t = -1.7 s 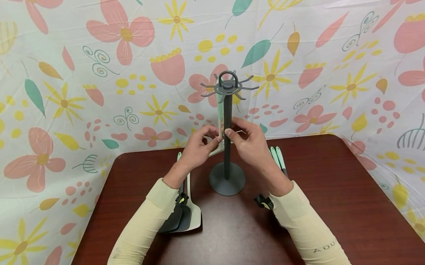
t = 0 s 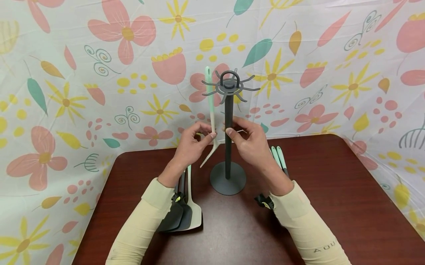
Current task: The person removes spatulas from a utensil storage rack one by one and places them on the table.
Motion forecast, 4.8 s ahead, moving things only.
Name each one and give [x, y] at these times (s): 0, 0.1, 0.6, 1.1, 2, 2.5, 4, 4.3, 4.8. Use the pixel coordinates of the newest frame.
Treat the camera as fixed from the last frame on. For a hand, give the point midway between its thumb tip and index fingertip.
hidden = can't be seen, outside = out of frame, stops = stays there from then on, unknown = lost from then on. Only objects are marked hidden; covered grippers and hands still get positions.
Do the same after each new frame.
cream spatula with mint handle: [212, 124] [212, 125] [209, 128] [202, 131] [196, 144] [194, 151] [183, 172] [183, 174] [180, 177]
left hand: [221, 134] [220, 134] [218, 137] [211, 139] [205, 150] [202, 155] [191, 173] [190, 175] [188, 178]

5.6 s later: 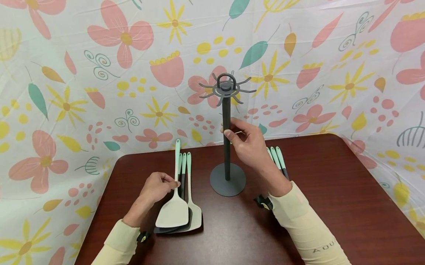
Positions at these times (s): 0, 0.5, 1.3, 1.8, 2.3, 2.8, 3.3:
cream spatula with mint handle: [176, 183] [173, 187] [172, 191] stops
left hand: [183, 184] [180, 187] [180, 191] stops

